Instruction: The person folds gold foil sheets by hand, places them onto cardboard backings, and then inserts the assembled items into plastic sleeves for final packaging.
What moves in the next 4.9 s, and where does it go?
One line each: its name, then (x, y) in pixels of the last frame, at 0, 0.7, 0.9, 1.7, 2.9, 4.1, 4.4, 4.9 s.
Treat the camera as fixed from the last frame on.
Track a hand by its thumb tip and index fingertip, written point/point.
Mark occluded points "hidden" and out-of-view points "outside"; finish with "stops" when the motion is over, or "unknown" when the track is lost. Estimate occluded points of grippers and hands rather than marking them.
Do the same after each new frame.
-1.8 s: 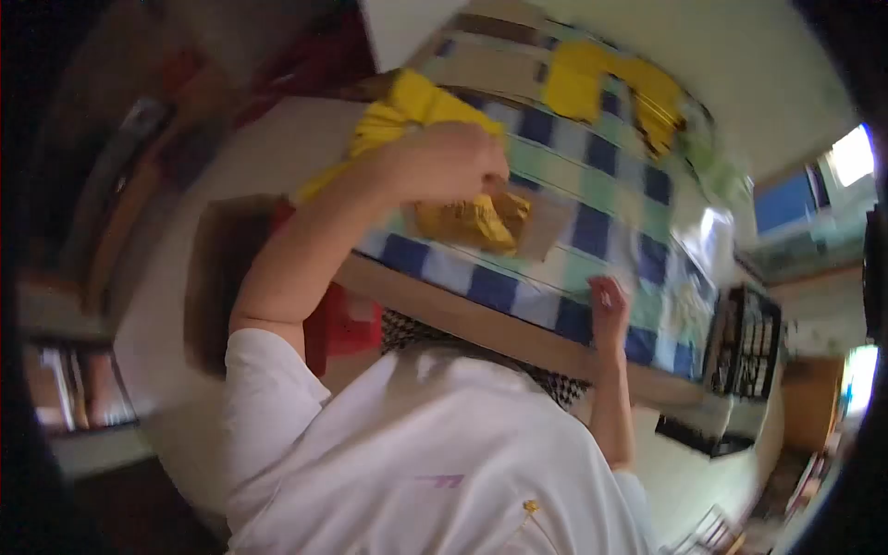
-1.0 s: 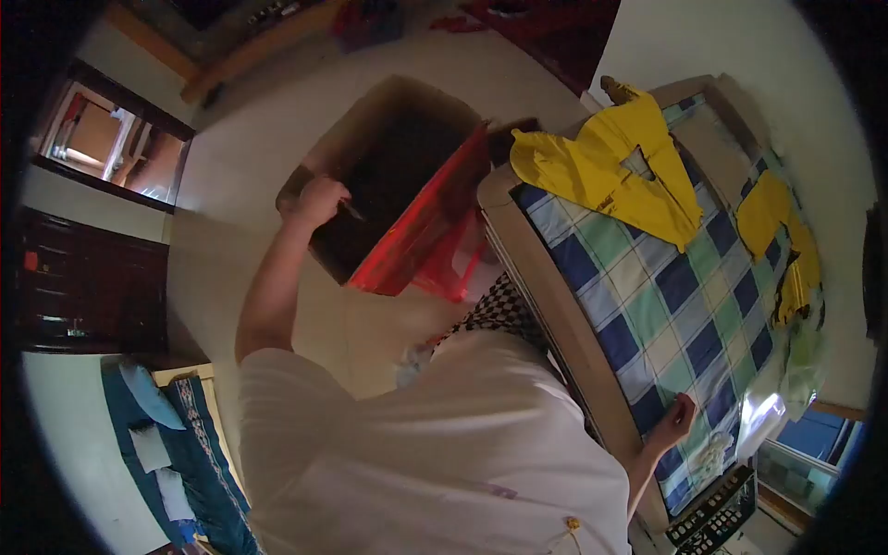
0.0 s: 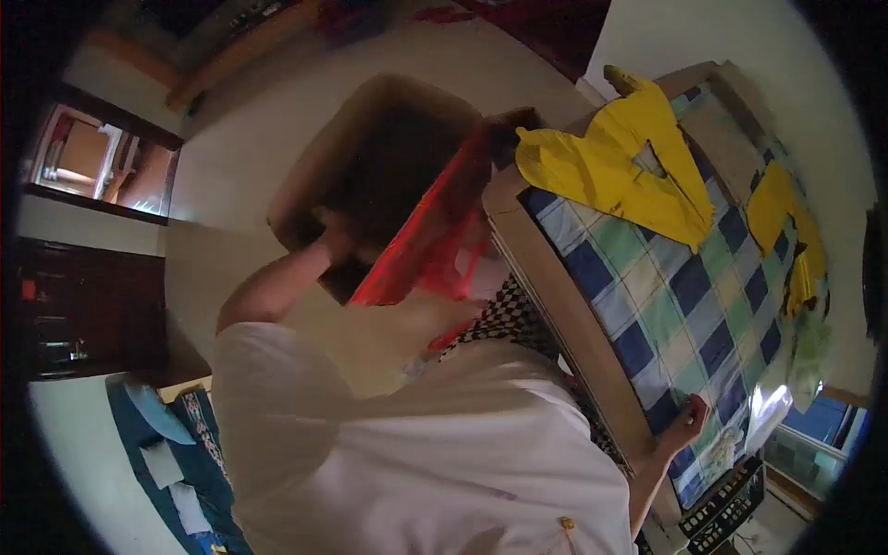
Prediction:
gold foil letter A: (629, 169) (629, 169) (629, 169) (629, 169) (629, 169) (632, 162) (557, 104) (536, 95)
left hand: (353, 244)/(354, 237) (359, 242)/(361, 239) (369, 237)/(367, 235) (361, 234)/(362, 217) (671, 243)/(677, 237) (691, 210)/(684, 200) outside (498, 27)/(496, 34)
right hand: (693, 405)/(692, 398) (692, 401)/(691, 395) (691, 402)/(690, 396) (692, 405)/(693, 397) (701, 341)/(703, 334) (688, 262)/(696, 237) stops

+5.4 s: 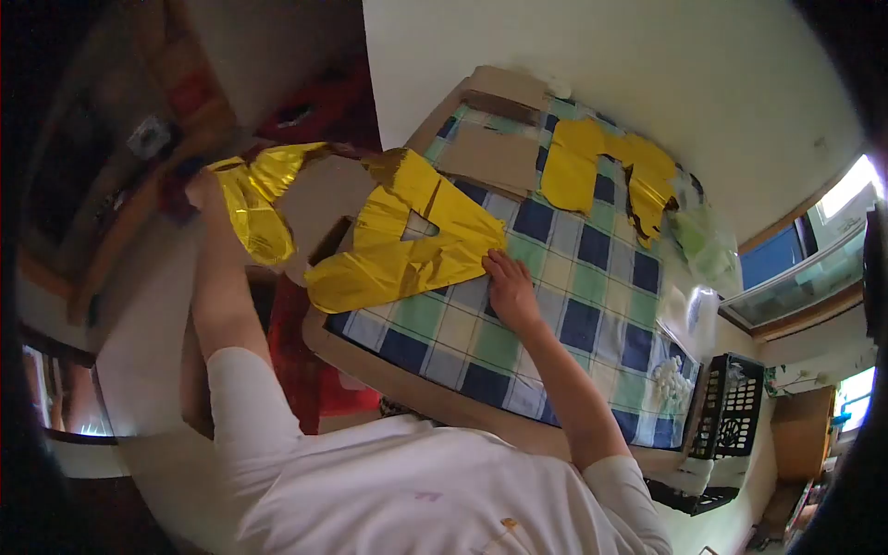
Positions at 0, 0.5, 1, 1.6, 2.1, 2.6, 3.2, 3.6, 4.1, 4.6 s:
gold foil letter A: (264, 187) (548, 160) (544, 303) (580, 305) (570, 314) (580, 314) stops
gold foil letter H: (613, 150) (613, 150) (613, 150) (613, 150) (613, 150) (610, 153) (610, 154) (611, 153) (618, 176) (569, 199)
left hand: (212, 170)/(207, 177) (531, 266)/(546, 237) (538, 369)/(553, 349) (542, 365)/(559, 339) (542, 373)/(555, 350) (576, 314)/(589, 301) (629, 239)/(636, 232) (630, 235)/(632, 235) (638, 248)/(640, 243) (481, 137)/(473, 129)
right hand: (496, 284)/(488, 259) (557, 290)/(562, 268) (616, 309)/(627, 302) (664, 314)/(682, 305) (649, 240)/(652, 235) (641, 229)/(646, 222) (652, 222)/(654, 216) (637, 224)/(638, 215) (645, 221)/(643, 218) (705, 166)/(705, 152)

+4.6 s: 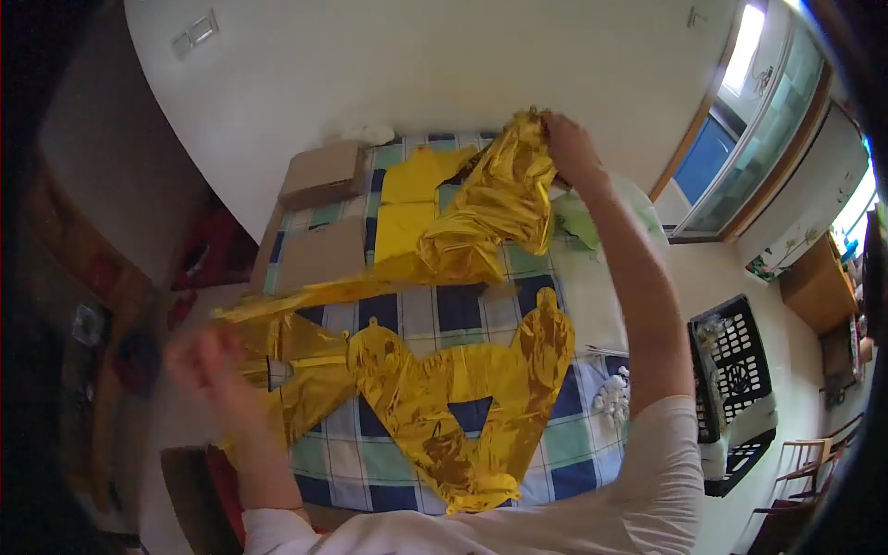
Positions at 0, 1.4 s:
gold foil letter H: (409, 266) (156, 422)
left hand: (200, 337)/(194, 331) (107, 439)/(94, 430)
right hand: (550, 135)/(542, 118) (526, 175)/(512, 154)

